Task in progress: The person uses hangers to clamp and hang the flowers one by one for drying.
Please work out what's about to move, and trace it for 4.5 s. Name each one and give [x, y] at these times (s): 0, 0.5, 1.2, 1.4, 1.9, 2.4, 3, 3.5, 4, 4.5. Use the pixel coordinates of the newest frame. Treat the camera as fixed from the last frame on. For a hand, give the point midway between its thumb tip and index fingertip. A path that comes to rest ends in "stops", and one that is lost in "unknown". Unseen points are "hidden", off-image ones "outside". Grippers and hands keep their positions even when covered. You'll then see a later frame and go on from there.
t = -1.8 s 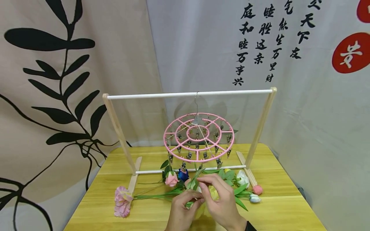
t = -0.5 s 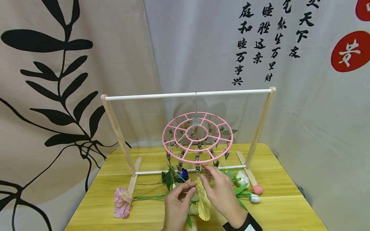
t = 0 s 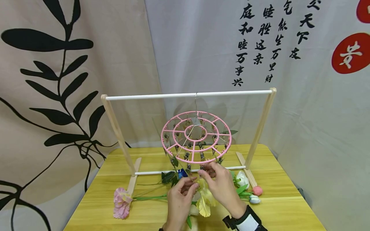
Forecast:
yellow flower: [204, 196] [207, 195] [209, 192] [210, 193] [211, 192] [210, 185] [206, 177] [215, 177] stops
cream tulip with long green leaves: [194, 210] [194, 210] [194, 210] [194, 210] [194, 210] [194, 210] [194, 210] [194, 210] [194, 210] [182, 201]
left hand: [196, 182] [198, 181] [201, 177] [201, 177] [201, 180] [199, 184] [191, 186] [172, 186] [163, 194] [164, 200]
right hand: [197, 170] [199, 172] [198, 171] [197, 171] [197, 172] [201, 170] [205, 167] [211, 173] [207, 188] [197, 203]

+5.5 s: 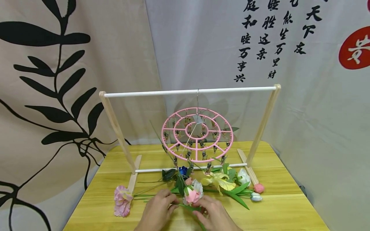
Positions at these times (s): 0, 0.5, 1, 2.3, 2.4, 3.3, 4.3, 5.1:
cream tulip with long green leaves: [188, 207] [193, 206] [195, 201] [195, 188] [193, 188] [190, 187] [197, 185] [202, 180]
left hand: [176, 206] [186, 210] [177, 198] [187, 185] [186, 185] [185, 183] [188, 178] [196, 178]
right hand: [190, 211] [196, 209] [207, 202] [191, 173] [190, 172] [191, 169] [197, 171] [199, 169]

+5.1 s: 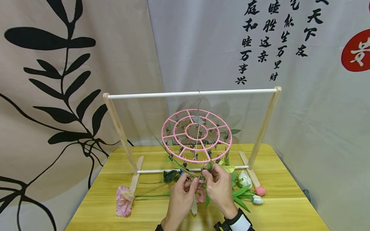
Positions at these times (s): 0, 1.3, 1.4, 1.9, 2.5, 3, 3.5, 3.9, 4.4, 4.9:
cream tulip with long green leaves: [201, 179] [206, 179] [206, 177] [213, 175] stops
white flower: [194, 206] [194, 206] [194, 206] [194, 206] [194, 206] [192, 199] [188, 203] [187, 212] [193, 216] [195, 215]
left hand: [196, 179] [194, 181] [192, 183] [179, 187] [170, 196] [169, 199] [171, 200] [175, 200] [179, 198] [185, 200]
right hand: [200, 170] [205, 175] [204, 175] [209, 177] [208, 194] [193, 204] [184, 201] [185, 201] [188, 201] [192, 197]

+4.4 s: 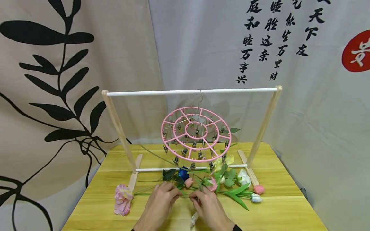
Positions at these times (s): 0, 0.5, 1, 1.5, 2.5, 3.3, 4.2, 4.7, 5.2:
white flower: [195, 216] [196, 215] [196, 213] [192, 198] [184, 201] [189, 200] [195, 197] [196, 192] [196, 189]
left hand: [179, 196] [185, 199] [184, 190] [173, 186] [169, 185] [172, 184] [183, 180] [185, 179] [186, 179]
right hand: [188, 200] [191, 196] [191, 195] [199, 188] [182, 175] [190, 170] [191, 172] stops

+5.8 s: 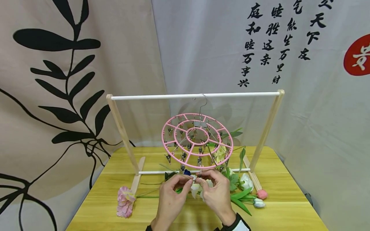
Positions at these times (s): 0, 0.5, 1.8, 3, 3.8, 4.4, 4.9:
white flower: [198, 188] [198, 190] [178, 178] stops
large ruffled pink flower: [125, 201] [125, 201] [125, 201] [123, 200] [151, 208] [179, 216] [182, 214]
left hand: [191, 181] [190, 180] [168, 192] [157, 190] [169, 188] [178, 186] [180, 188]
right hand: [194, 177] [194, 174] [202, 186] [177, 202] [169, 195] [173, 196] [180, 195]

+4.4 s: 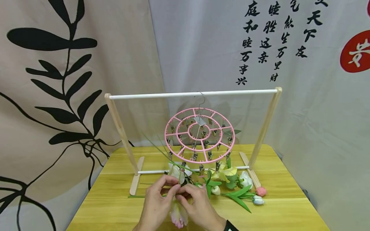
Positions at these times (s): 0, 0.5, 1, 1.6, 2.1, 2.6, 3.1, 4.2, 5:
large ruffled pink flower: [179, 215] [182, 213] [188, 212] [186, 211] [177, 213] [177, 211] [176, 207] [179, 208] [183, 209]
left hand: [178, 185] [180, 187] [185, 190] [179, 190] [172, 191] [172, 189] [169, 188] [172, 189] [177, 189]
right hand: [173, 195] [180, 194] [189, 195] [190, 184] [180, 161] [182, 161] [197, 164] [229, 168] [218, 160]

